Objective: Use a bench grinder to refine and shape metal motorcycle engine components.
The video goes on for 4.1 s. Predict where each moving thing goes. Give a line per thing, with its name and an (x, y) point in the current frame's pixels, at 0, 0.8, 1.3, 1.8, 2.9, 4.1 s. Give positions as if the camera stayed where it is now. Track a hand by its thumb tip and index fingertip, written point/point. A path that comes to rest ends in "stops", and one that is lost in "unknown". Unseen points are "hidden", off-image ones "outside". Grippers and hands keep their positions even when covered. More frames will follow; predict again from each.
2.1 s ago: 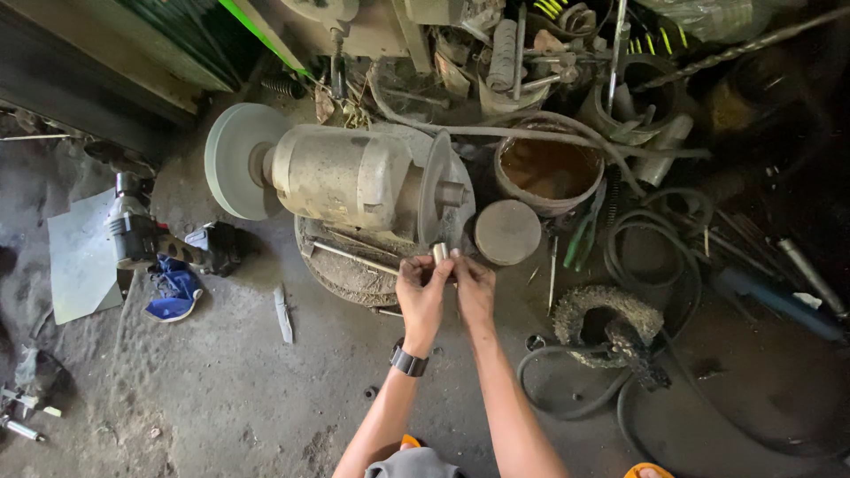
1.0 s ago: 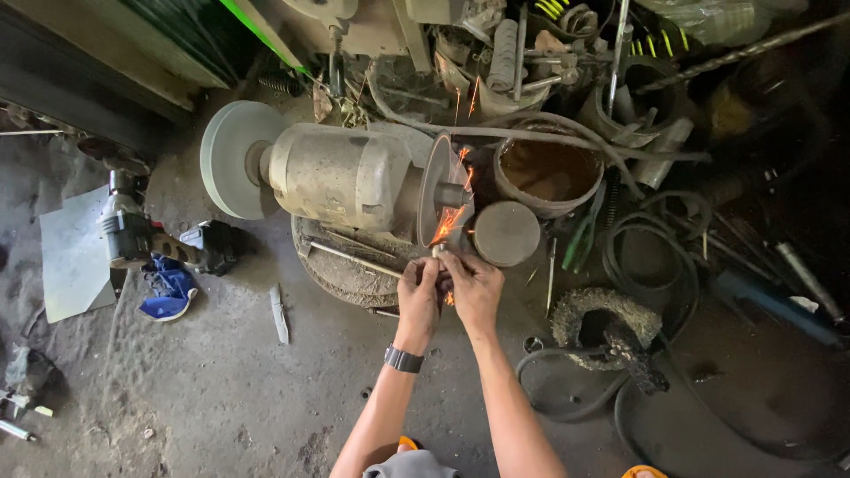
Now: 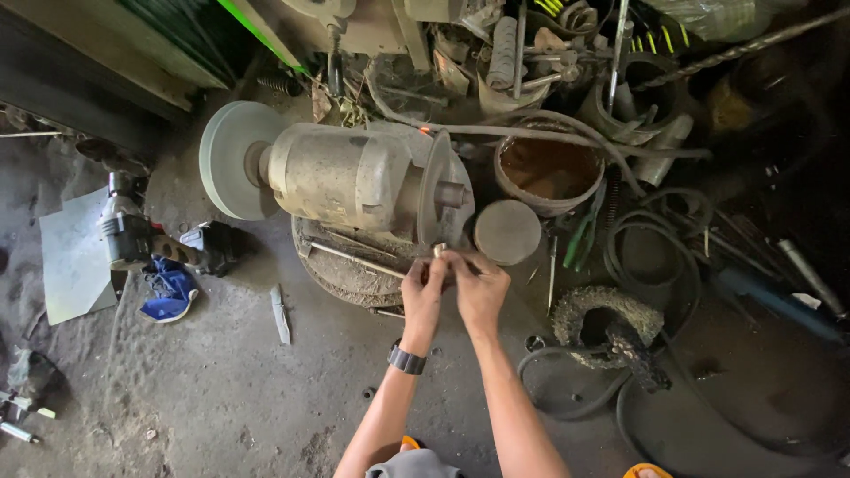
small shiny metal cylinder: (440, 251) (441, 255) (439, 252) (440, 255) (438, 268) (441, 253)
right hand: (454, 255)/(452, 252) (457, 255)/(454, 252) (450, 256)/(445, 257) (456, 257)/(450, 262) (440, 281)/(443, 257) (444, 262)/(445, 252)

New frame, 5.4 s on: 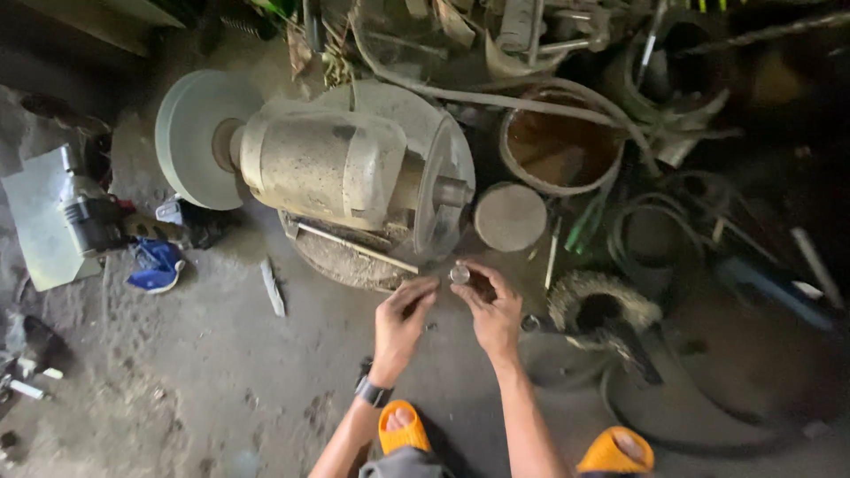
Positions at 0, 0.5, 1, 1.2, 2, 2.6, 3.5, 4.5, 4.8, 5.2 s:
small shiny metal cylinder: (460, 275) hidden hidden hidden hidden outside hidden hidden hidden hidden

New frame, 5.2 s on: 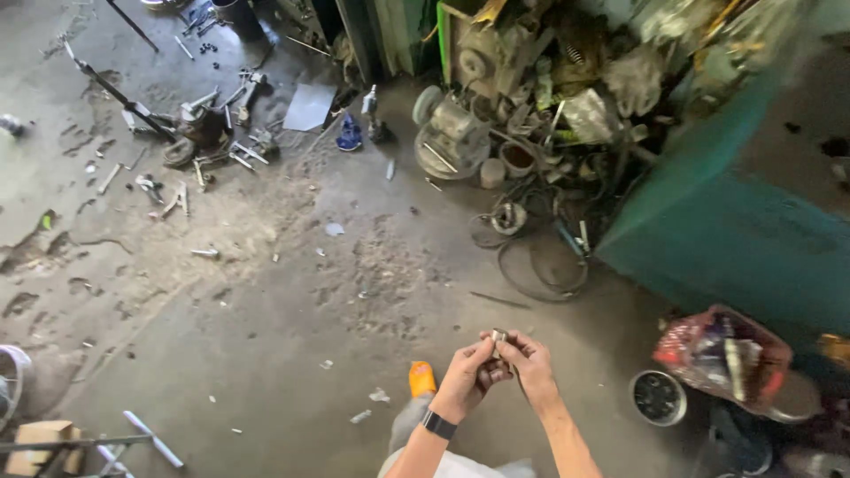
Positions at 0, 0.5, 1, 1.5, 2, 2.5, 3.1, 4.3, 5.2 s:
small shiny metal cylinder: (498, 339) (481, 255) (493, 183) (491, 168) (468, 177) (464, 179) stops
left hand: (488, 342)/(501, 350) (474, 251)/(483, 260) (467, 195)/(466, 201) (468, 192)/(467, 196) (463, 174)/(466, 178) (465, 178)/(461, 178) stops
right hand: (503, 348)/(493, 341) (486, 260)/(479, 259) (491, 183)/(489, 184) (491, 169)/(495, 168) (468, 179)/(470, 180) stops

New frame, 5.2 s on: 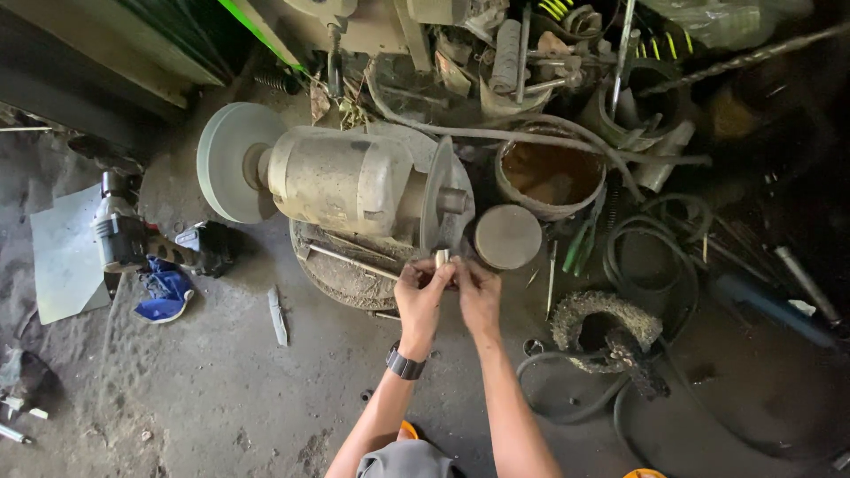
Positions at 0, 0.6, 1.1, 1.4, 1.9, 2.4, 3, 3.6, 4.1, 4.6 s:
left hand: (447, 267)/(438, 266) (439, 266)/(443, 265) (432, 267)/(435, 266) (443, 268)/(446, 264) (433, 266)/(437, 266) (447, 268)/(439, 266) (445, 268)/(444, 266) (429, 267)/(438, 267) (441, 269)/(434, 267) (441, 273)/(448, 265)

